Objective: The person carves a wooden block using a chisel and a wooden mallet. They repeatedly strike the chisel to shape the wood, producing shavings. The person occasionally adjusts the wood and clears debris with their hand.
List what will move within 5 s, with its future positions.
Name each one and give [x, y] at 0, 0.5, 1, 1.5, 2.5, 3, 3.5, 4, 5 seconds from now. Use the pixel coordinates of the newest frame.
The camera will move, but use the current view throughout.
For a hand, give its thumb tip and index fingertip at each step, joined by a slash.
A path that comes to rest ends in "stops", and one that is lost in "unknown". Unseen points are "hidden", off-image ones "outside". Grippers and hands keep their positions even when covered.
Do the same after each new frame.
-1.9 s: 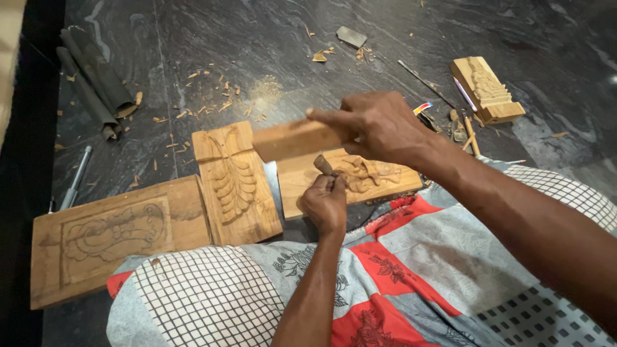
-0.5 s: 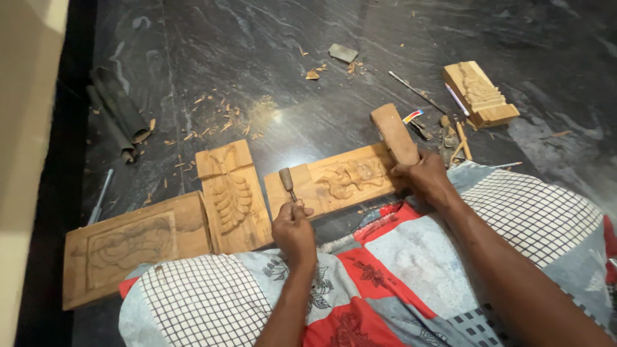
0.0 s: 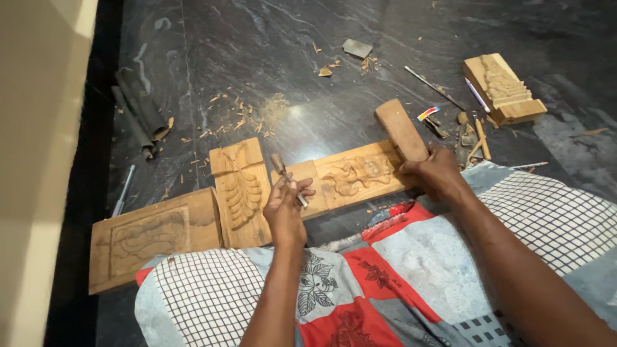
wooden mallet: [405, 136] [436, 127] [467, 154] [449, 148] [451, 129] [430, 152] stops
small dark-handled chisel: [286, 176] [282, 180] [317, 163] [285, 153] [289, 165] stops
wooden block with figure carving: [345, 177] [335, 189] stops
left hand: [294, 183]/[293, 174] [289, 178]/[289, 172] [315, 167]/[319, 157] [300, 149]/[303, 148] [324, 212]/[322, 194] [247, 210]/[237, 198] [261, 154]/[256, 148] [352, 98]/[350, 86] [201, 186]/[191, 111]
right hand: [403, 168]/[411, 157] [423, 154]/[427, 147] [453, 158]/[453, 158] [445, 156]/[441, 160] [461, 157]/[476, 149] [481, 150]/[495, 145] outside outside unknown

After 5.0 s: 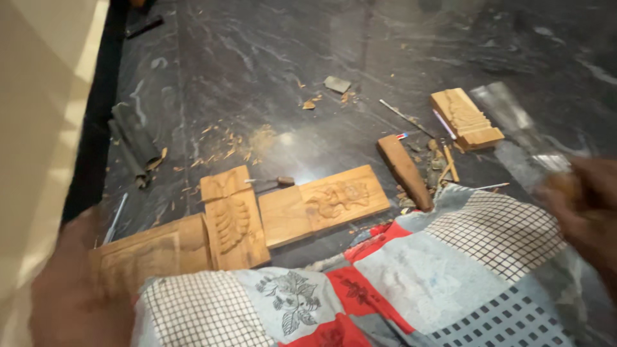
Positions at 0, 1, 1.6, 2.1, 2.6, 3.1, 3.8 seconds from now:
wooden mallet: [405, 171] [405, 171] [519, 147] [484, 158] [482, 162] [470, 166] [442, 178]
large wide chisel with orange-brown handle: hidden [389, 206] [378, 197] [370, 197] stops
left hand: [183, 199]/[173, 135] [419, 202]/[413, 169] [408, 191]/[404, 178] [405, 185]/[399, 180] [401, 190]/[402, 177] [400, 186]/[403, 178] [398, 190]/[399, 182]

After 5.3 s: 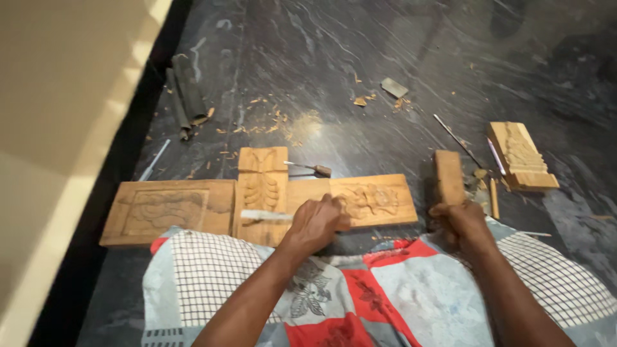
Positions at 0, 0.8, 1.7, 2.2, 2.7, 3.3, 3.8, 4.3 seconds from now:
wooden mallet: [449, 185] [405, 176] [396, 185] [430, 142] [509, 130] [577, 177] [504, 174] [491, 154]
large wide chisel with orange-brown handle: [294, 218] [271, 232] [267, 240] [286, 230] [404, 207] [391, 219] [307, 211] [377, 200]
wooden block with figure carving: [352, 200] [336, 196] [343, 208] [342, 192] [342, 192] [342, 192] [345, 185] [336, 175]
left hand: [339, 229]/[341, 220] [308, 220]/[313, 221] [296, 231]/[304, 212] [339, 222]/[339, 198] [437, 201]/[447, 197] [438, 211]/[436, 211] [344, 203]/[343, 195] [419, 194]/[417, 191]
right hand: [435, 209]/[437, 206] [398, 207]/[411, 210] [398, 220]/[412, 209] [428, 179]/[443, 159] [479, 150]/[487, 153] [526, 207]/[540, 211] [474, 205]/[487, 204] [472, 168]/[476, 170]

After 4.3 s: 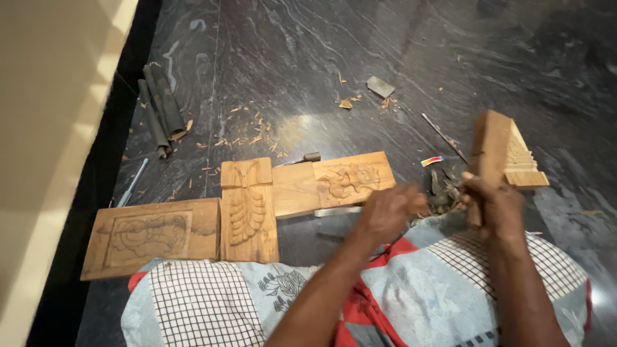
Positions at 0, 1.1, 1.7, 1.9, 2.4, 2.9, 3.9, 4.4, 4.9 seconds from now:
wooden mallet: [488, 162] [523, 164] [488, 176] [476, 178] [466, 181] [459, 182] [448, 178] [460, 176] [488, 167]
large wide chisel with orange-brown handle: [371, 208] [389, 189] [387, 191] [385, 191] [382, 192] [366, 197] [381, 186] [381, 186] [395, 187]
left hand: [415, 202]/[413, 198] [420, 184]/[422, 172] [415, 187]/[419, 178] [415, 188]/[420, 180] [413, 188]/[416, 182] [402, 196]/[405, 188] [412, 179]/[415, 170] [410, 184]/[411, 177] [433, 184]/[438, 177]
right hand: [468, 176]/[472, 178] [491, 178]/[495, 181] [455, 208]/[470, 181] [449, 209]/[460, 189] [447, 209]/[456, 194] [443, 213]/[455, 194] [449, 202]/[464, 178] [445, 206]/[459, 187] [462, 187]/[472, 178]

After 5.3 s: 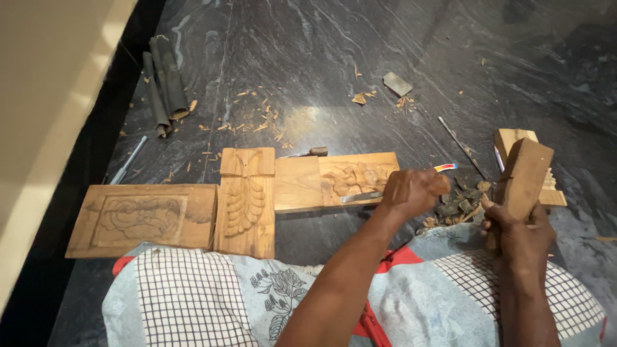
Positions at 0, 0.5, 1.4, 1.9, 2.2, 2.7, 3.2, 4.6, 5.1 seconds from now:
wooden mallet: [522, 186] [450, 194] [490, 177] [519, 179] [530, 174] [494, 174] [474, 179] [447, 186] [529, 176]
large wide chisel with orange-brown handle: [395, 192] [379, 193] [389, 183] [406, 186] [388, 185] [386, 182] [376, 187] [375, 185] [384, 185]
left hand: [430, 188]/[436, 187] [418, 189]/[418, 184] [423, 179]/[427, 171] [441, 184]/[445, 174] [423, 182]/[431, 173] [417, 177]/[421, 167] [408, 184]/[412, 175] [413, 181]/[417, 173] [421, 181]/[423, 173]
right hand: [486, 206]/[502, 197] [446, 224]/[465, 190] [459, 210]/[475, 188] [482, 203]/[505, 187] [488, 198]/[512, 186] [467, 207]/[494, 186] [452, 207]/[470, 189] [447, 219]/[462, 187] [487, 201]/[512, 188]

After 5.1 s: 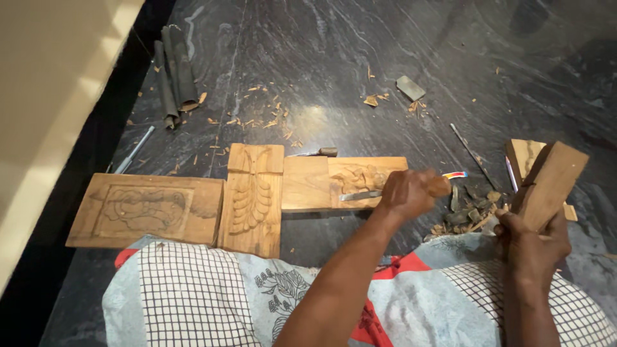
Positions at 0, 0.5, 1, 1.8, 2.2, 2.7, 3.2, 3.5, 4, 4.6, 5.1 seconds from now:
wooden mallet: [547, 191] [480, 187] [547, 186] [490, 181] [510, 183] [527, 184] [494, 189] [511, 192] [537, 188] [557, 185] [504, 195]
large wide chisel with orange-brown handle: [394, 192] [394, 190] [401, 191] [394, 182] [394, 187] [410, 195] [398, 193] [397, 193] [411, 200] [399, 196] [397, 195]
left hand: [433, 190]/[435, 182] [426, 188]/[430, 179] [439, 186]/[436, 180] [429, 177]/[427, 169] [432, 177]/[427, 176] [445, 194]/[454, 192] [433, 188]/[435, 185] [428, 189]/[430, 183] [452, 199]/[458, 194] [438, 189]/[434, 187] [429, 193]/[430, 188]
right hand: [501, 213]/[528, 202] [466, 222]/[488, 193] [497, 210]/[526, 195] [464, 215]/[488, 192] [468, 216]/[490, 197] [491, 209]/[514, 192] [476, 218]/[501, 194] [476, 226]/[501, 202] [496, 212]/[521, 194] [507, 214]/[538, 198] [485, 226]/[514, 203]

